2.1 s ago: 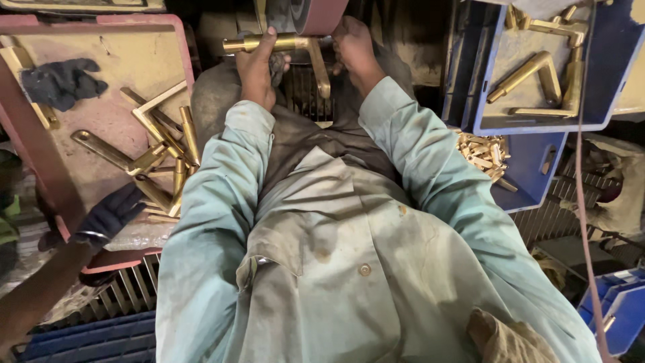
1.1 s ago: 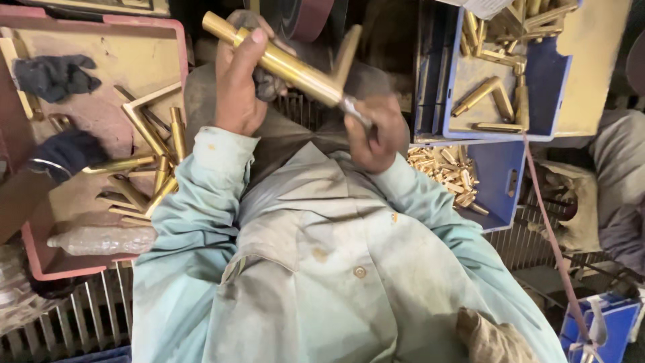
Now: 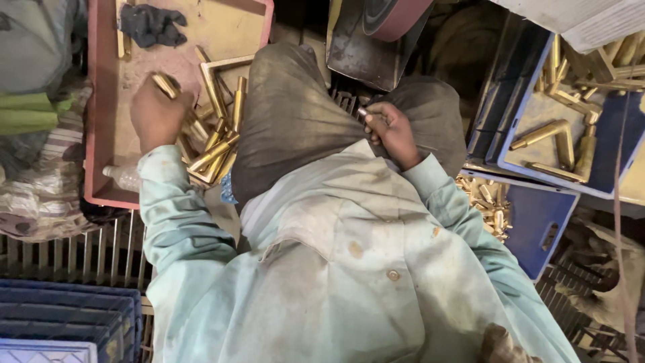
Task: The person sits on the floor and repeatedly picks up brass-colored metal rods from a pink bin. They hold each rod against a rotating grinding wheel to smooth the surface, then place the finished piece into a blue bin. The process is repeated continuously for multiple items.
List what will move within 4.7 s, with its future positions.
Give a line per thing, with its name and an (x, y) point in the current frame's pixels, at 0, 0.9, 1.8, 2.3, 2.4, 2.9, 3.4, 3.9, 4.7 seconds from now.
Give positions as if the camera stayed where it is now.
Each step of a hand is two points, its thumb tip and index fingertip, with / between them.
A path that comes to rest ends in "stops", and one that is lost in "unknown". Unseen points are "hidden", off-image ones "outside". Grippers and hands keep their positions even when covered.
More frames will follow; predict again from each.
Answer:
L-shaped brass handle: (181, 104) (210, 123) stops
L-shaped brass handle: (544, 132) (544, 132) (543, 150) (554, 148) (529, 147) (393, 150) (366, 103) (375, 119) (365, 71)
short steel holder tool: (367, 115) (521, 154) (534, 142) (625, 172) (601, 176) (417, 146) (416, 133) (415, 139) (407, 81)
small dark gray rag: hidden (348, 112) (352, 105) (362, 102) (374, 108) (359, 110) (342, 112) (355, 128) (346, 88)
left hand: (189, 94)/(171, 91) (353, 103)/(357, 92) (355, 96)/(358, 83) (366, 106)/(372, 79) (380, 120)/(388, 90) (400, 163)/(408, 139) (346, 78)/(341, 76) (369, 107)/(362, 96) (354, 57)/(355, 62)
right hand: (368, 118)/(366, 113) (513, 143)/(518, 152) (527, 146)/(533, 150) (602, 164)/(616, 160) (575, 169)/(590, 163) (400, 152)/(407, 137) (402, 140)/(407, 126) (402, 144)/(406, 132) (398, 83)/(401, 81)

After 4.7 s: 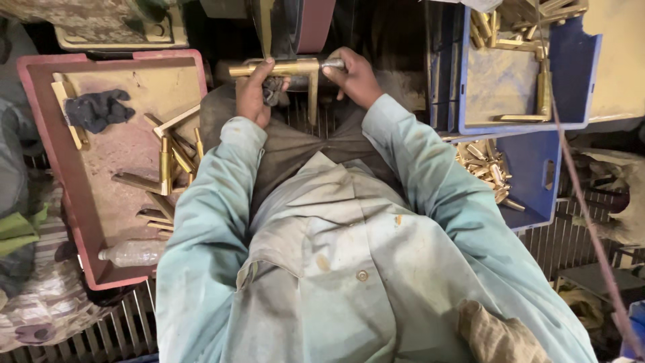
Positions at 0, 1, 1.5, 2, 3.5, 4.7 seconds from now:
left hand: (269, 59)/(274, 62) (271, 49)/(271, 54) (266, 51)/(268, 55) (273, 57)/(275, 55) (274, 51)/(272, 52) (271, 54)/(267, 50)
right hand: (325, 69)/(328, 66) (320, 61)/(324, 60) (318, 62)/(317, 53) (329, 71)/(335, 62) (324, 59)/(327, 58) (325, 55)/(326, 50)

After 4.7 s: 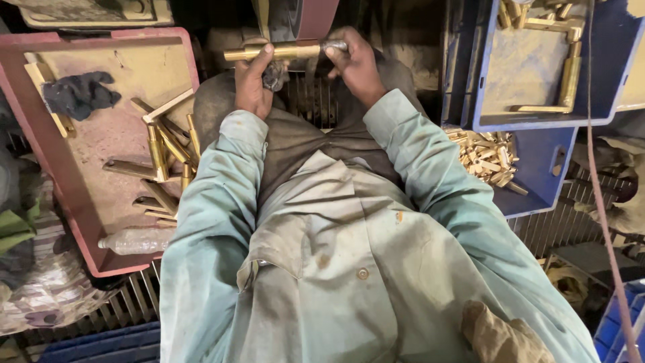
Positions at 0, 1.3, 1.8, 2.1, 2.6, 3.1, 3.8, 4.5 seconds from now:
right hand: (327, 49)/(328, 42) (331, 40)/(333, 48) (324, 41)/(325, 46) (330, 42)/(332, 45) (330, 51)/(334, 38) (327, 42)/(326, 41) (327, 32)/(325, 43) (339, 51)/(342, 39)

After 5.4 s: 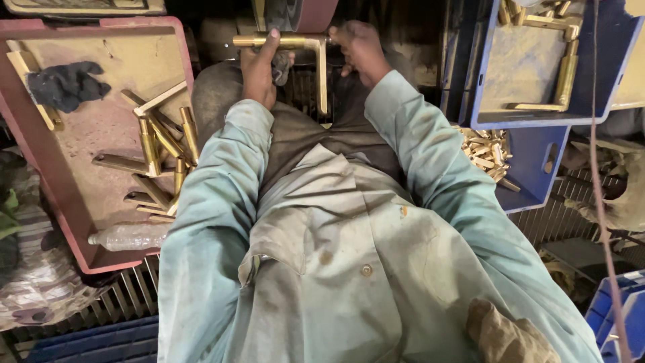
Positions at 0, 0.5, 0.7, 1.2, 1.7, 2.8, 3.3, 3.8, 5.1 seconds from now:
L-shaped brass handle: (292, 41) (290, 38) (284, 38) (284, 43) (259, 73) (246, 119) (217, 143) (296, 142) hidden
short steel holder tool: (336, 39) (344, 36) (338, 37) (327, 40) (336, 107) (328, 145) (343, 125) (350, 113) (332, 106)
small dark gray rag: (281, 67) (274, 67) (271, 65) (274, 69) (253, 83) (250, 116) hidden hidden (156, 109)
left hand: (275, 30)/(274, 34) (274, 40)/(264, 25) (269, 39)/(260, 24) (267, 34)/(259, 33) (230, 30)/(244, 32) (239, 57)/(249, 43) (232, 70)/(239, 61) (310, 89)/(313, 85) (127, 92)/(121, 66)
right hand: (333, 29)/(337, 41) (334, 42)/(338, 31) (333, 41)/(334, 29) (329, 27)/(329, 37) (329, 120)/(327, 98) (328, 149)/(320, 137) (322, 132)/(321, 125) (327, 114)/(333, 118) (321, 115)/(324, 100)

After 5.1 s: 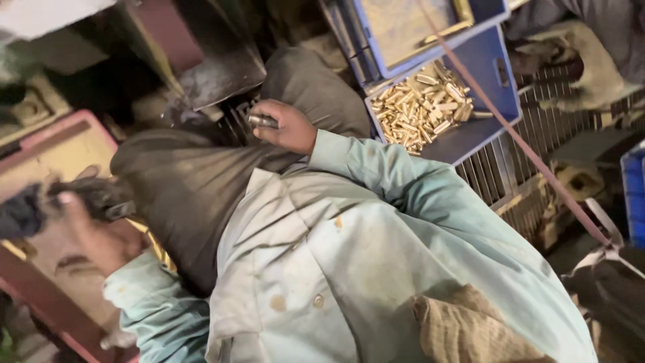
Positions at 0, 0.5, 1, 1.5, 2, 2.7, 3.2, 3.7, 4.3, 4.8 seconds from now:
L-shaped brass handle: (463, 10) (463, 10) (457, 14) (445, 3) (424, 12) (356, 42) (245, 83) (239, 68) (251, 76) (248, 80)
short steel holder tool: (263, 121) (382, 54) (414, 45) (402, 24) (451, 14) (339, 55) (325, 43) (296, 78) (268, 111) (269, 99)
small dark gray rag: (104, 198) (221, 145) (212, 129) (204, 116) (197, 111) (220, 114) (168, 126) (193, 110) (209, 119) (193, 108)
left hand: (67, 196)/(56, 175) (214, 133)/(214, 114) (207, 119)/(209, 101) (199, 99)/(202, 83) (186, 90)/(197, 78) (213, 100)/(220, 87) (142, 96)/(168, 84) (163, 74)/(168, 73) (199, 87)/(184, 75) (206, 113)/(190, 100)
right hand: (257, 134)/(253, 119) (369, 59)/(379, 56) (416, 52)/(418, 40) (403, 35)/(405, 28) (439, 1)/(439, 7) (315, 59)/(314, 52) (305, 45)/(289, 43) (247, 112)/(232, 84) (243, 128)/(243, 106) (250, 122)/(244, 103)

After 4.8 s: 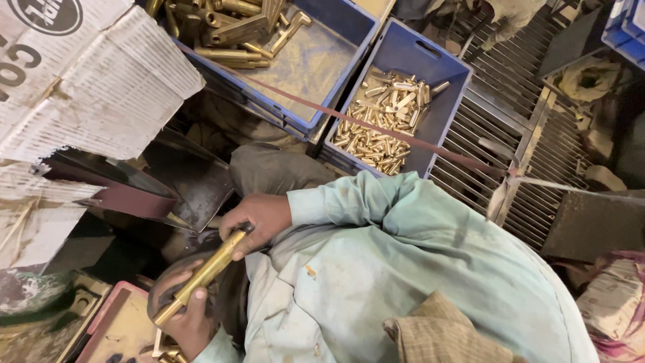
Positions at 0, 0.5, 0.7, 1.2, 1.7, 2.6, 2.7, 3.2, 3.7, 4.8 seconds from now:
L-shaped brass handle: (210, 269) (177, 243) (169, 234) (172, 211) (174, 209) (169, 212) (164, 215) (164, 251) (165, 207) (172, 201)
short steel holder tool: (246, 228) (206, 195) (197, 188) (192, 173) (194, 171) (187, 174) (183, 176) (201, 200) (187, 170) (190, 165)
small dark gray rag: (198, 270) (188, 261) (176, 259) (179, 234) (183, 228) (179, 231) (175, 237) (174, 277) (177, 227) (183, 220)
left hand: (205, 282)/(190, 276) (165, 259)/(161, 251) (148, 252)/(146, 248) (152, 227)/(154, 225) (154, 223)/(155, 222) (149, 226)/(152, 223) (145, 232)/(146, 227) (153, 270)/(136, 267) (152, 219)/(146, 218) (152, 214)/(156, 216)
right hand: (241, 259)/(230, 243) (209, 205)/(198, 194) (198, 198)/(191, 190) (189, 181)/(191, 177) (190, 180)/(192, 175) (182, 183)/(185, 178) (179, 186)/(178, 179) (204, 213)/(193, 197) (185, 179)/(181, 173) (185, 172)/(188, 168)

